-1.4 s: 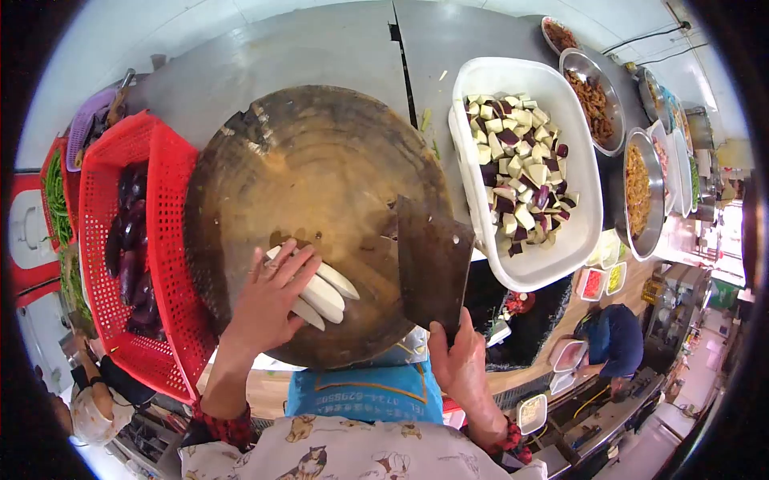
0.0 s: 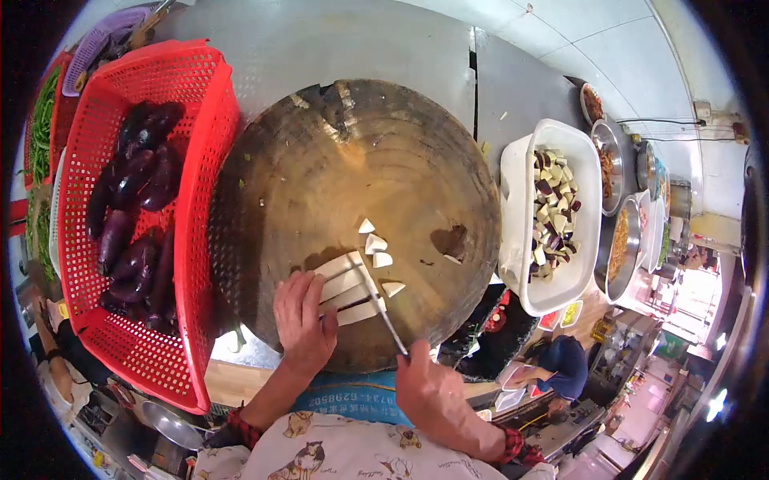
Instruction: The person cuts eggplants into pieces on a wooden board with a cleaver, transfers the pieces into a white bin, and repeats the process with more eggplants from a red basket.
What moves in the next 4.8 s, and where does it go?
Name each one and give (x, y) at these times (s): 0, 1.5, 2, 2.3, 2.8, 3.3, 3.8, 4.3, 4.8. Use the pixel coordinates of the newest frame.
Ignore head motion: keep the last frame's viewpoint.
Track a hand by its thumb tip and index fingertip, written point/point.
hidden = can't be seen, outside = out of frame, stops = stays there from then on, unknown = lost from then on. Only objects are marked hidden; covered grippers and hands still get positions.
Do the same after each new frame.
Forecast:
steel cleaver: (381, 306) (313, 306) (441, 308) (422, 305) (405, 287) (586, 254) (567, 266) (579, 323) (561, 394)
bunch of cut eggplant pieces: (346, 288) (349, 276) (361, 267) (388, 254) (392, 248) (591, 228) hidden hidden hidden
eggplant stem scrap: (452, 242) (452, 242) (452, 242) (452, 242) (452, 242) (452, 242) (452, 242) (460, 261) (467, 280)
left hand: (326, 307)/(320, 272) (291, 332)/(277, 315) (351, 301)/(319, 257) (402, 295)/(386, 219) (411, 284)/(405, 228) (605, 253)/(611, 207) (416, 225)/(427, 203) (563, 250)/(578, 218) (499, 304)/(508, 292)
right hand: (394, 357)/(411, 354) (343, 358)/(361, 355) (429, 356)/(427, 357) (415, 341)/(411, 342) (398, 324)/(395, 311) (586, 292)/(588, 291) (557, 308)/(555, 301) (556, 360)/(554, 358) (541, 410)/(538, 411)

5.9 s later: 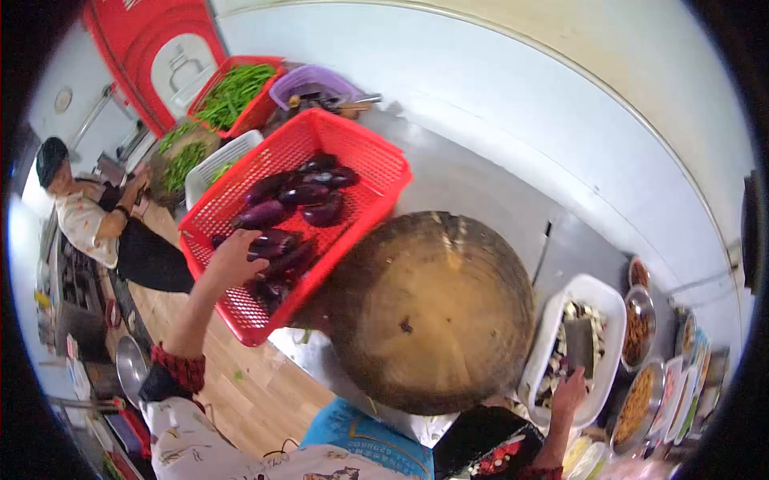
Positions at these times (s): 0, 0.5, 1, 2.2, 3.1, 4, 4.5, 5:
steel cleaver: (579, 342) (569, 338) (569, 338) (569, 338) (569, 338) (569, 338) (569, 338) (594, 349)
plump purple eggplant: hidden hidden hidden hidden (242, 197) (385, 348) (403, 344) (480, 339)
short dark eggplant: hidden (321, 270) (321, 270) (321, 270) (324, 267) (440, 332) (429, 314) (429, 314)
curved purple eggplant: (324, 212) (324, 212) (322, 209) (454, 273) stops
long purple eggplant: hidden hidden (266, 236) (412, 245) stops
long glossy purple eggplant: hidden hidden (292, 252) (413, 268) stops
slender purple eggplant: hidden (354, 231) (354, 231) (354, 231) (359, 240) (388, 306) stops
left hand: (266, 262)/(259, 232) (257, 272)/(273, 228) (263, 261)/(278, 225) (316, 214)/(332, 192) (228, 224)/(238, 195) (357, 366)/(365, 333) (402, 365)/(403, 330) (483, 359)/(481, 327)
right hand: (568, 375)/(581, 366) (382, 212)/(390, 197) (315, 222)/(317, 203) (451, 287)/(459, 257) (284, 289)/(285, 286) (450, 340)/(459, 315) (559, 373)/(566, 375) (564, 384)/(573, 385)

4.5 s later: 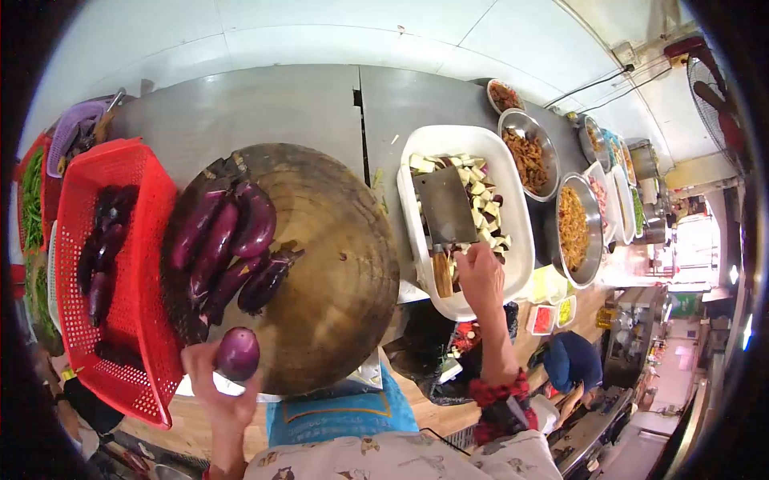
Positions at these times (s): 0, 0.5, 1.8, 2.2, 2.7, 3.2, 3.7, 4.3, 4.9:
steel cleaver: (445, 210) (482, 211) (352, 224) (330, 308) (307, 282) (311, 315) (306, 305) (324, 280) (412, 291)
plump purple eggplant: (238, 354) (321, 288) (300, 289) (306, 283) (299, 288) (313, 295) (315, 293) (324, 282) (336, 288)
left hand: (256, 372)/(225, 342) (333, 311)/(311, 272) (313, 314)/(287, 301) (314, 300)/(299, 306) (307, 305)/(297, 302) (304, 335)/(304, 315) (304, 330)/(302, 314) (330, 308)/(331, 292) (333, 286)/(348, 275)
right hand: (452, 257)/(464, 254) (466, 270)/(479, 262) (369, 282)/(378, 269) (364, 368)/(371, 352) (342, 340)/(352, 331) (351, 380)/(359, 370) (343, 363)/(353, 357) (355, 338)/(367, 331) (417, 350)/(426, 347)

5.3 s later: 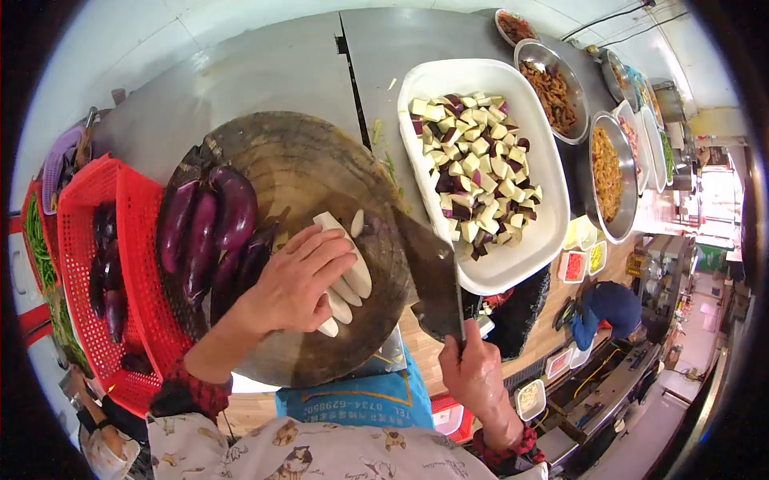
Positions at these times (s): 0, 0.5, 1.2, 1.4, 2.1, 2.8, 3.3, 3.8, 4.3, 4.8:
steel cleaver: (433, 274) (456, 252) (617, 317) (576, 291) (349, 279) (341, 295) (328, 307) (313, 303) (311, 298) (302, 301)
plump purple eggplant: (340, 271) (341, 283) (341, 283) (341, 294) (323, 289) (321, 285) (322, 281) stops
left hand: (332, 294)/(348, 259) (361, 261)/(370, 221) (402, 350)/(457, 289) (315, 324)/(360, 264) (340, 319)/(301, 276) (314, 304)/(305, 290) (305, 305)/(297, 293) (295, 312)/(287, 302) (280, 321)/(274, 310) (295, 320)/(289, 306)
right hand: (445, 342)/(455, 338) (455, 323)/(464, 318) (589, 354)/(589, 349) (548, 345)/(547, 339) (397, 354)/(404, 346) (378, 353)/(391, 344) (366, 365)/(379, 360) (352, 373)/(362, 365) (343, 362)/(353, 354) (334, 358)/(346, 351)

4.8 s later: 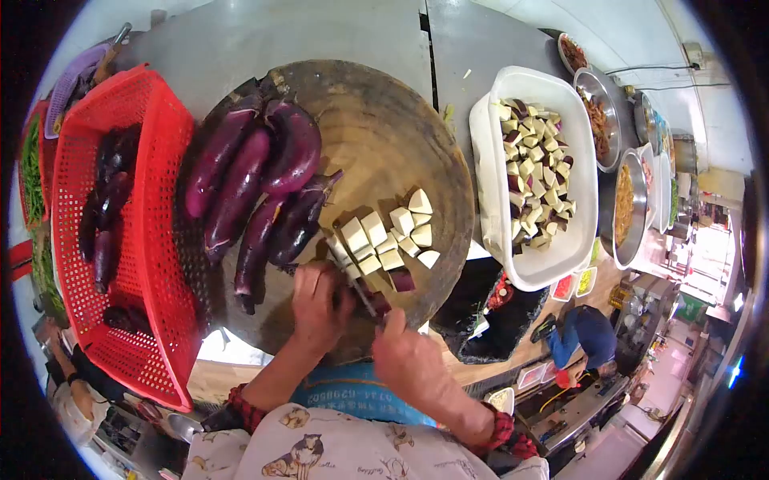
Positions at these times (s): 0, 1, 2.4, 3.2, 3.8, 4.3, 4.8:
steel cleaver: (353, 271) (477, 283) (594, 195) (428, 190) (413, 179) (597, 210) (456, 235)
plump purple eggplant: (377, 250) (385, 242) (560, 169) hidden hidden hidden hidden
short dark eggplant: (298, 223) (298, 223) (298, 223) (298, 223) (298, 223) (298, 223) (354, 262)
left hand: (340, 291)/(340, 275) (389, 327)/(359, 268) (513, 169)/(513, 122) (395, 172)/(387, 138) (398, 151)/(386, 129) (564, 205)/(571, 160) (354, 287)/(335, 247)
right hand: (380, 337)/(396, 330) (474, 325)/(467, 342) (582, 247)/(586, 245) (453, 252)/(463, 254) (421, 237)/(424, 248) (572, 264)/(570, 261) (466, 301)/(475, 298)

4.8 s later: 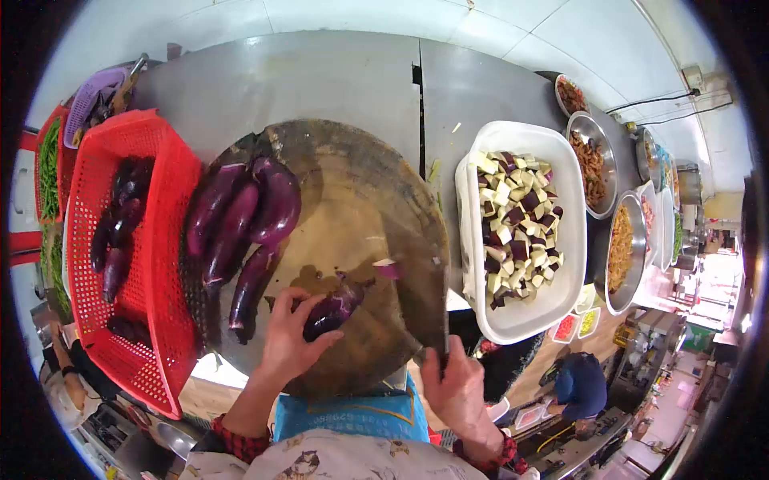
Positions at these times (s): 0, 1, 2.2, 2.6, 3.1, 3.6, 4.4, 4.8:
steel cleaver: (423, 294) (393, 271) (572, 347) (380, 332) (329, 324) (317, 331) (339, 305) (341, 292)
short dark eggplant: (332, 310) (299, 292) (320, 300) (330, 319) (326, 312) (323, 312) (331, 301) (338, 298)
left hand: (331, 332)/(315, 295) (320, 308)/(309, 276) (376, 338)/(391, 308) (327, 308)/(308, 311) (318, 310)/(311, 312) (307, 338)/(306, 327) (332, 329)/(337, 312) (336, 322)/(340, 307)
right hand: (428, 355)/(436, 352) (394, 340)/(408, 337) (537, 393)/(537, 388) (392, 384)/(401, 378) (359, 382)/(371, 378) (351, 391)/(363, 387) (384, 374)/(389, 369) (375, 350)/(386, 344)

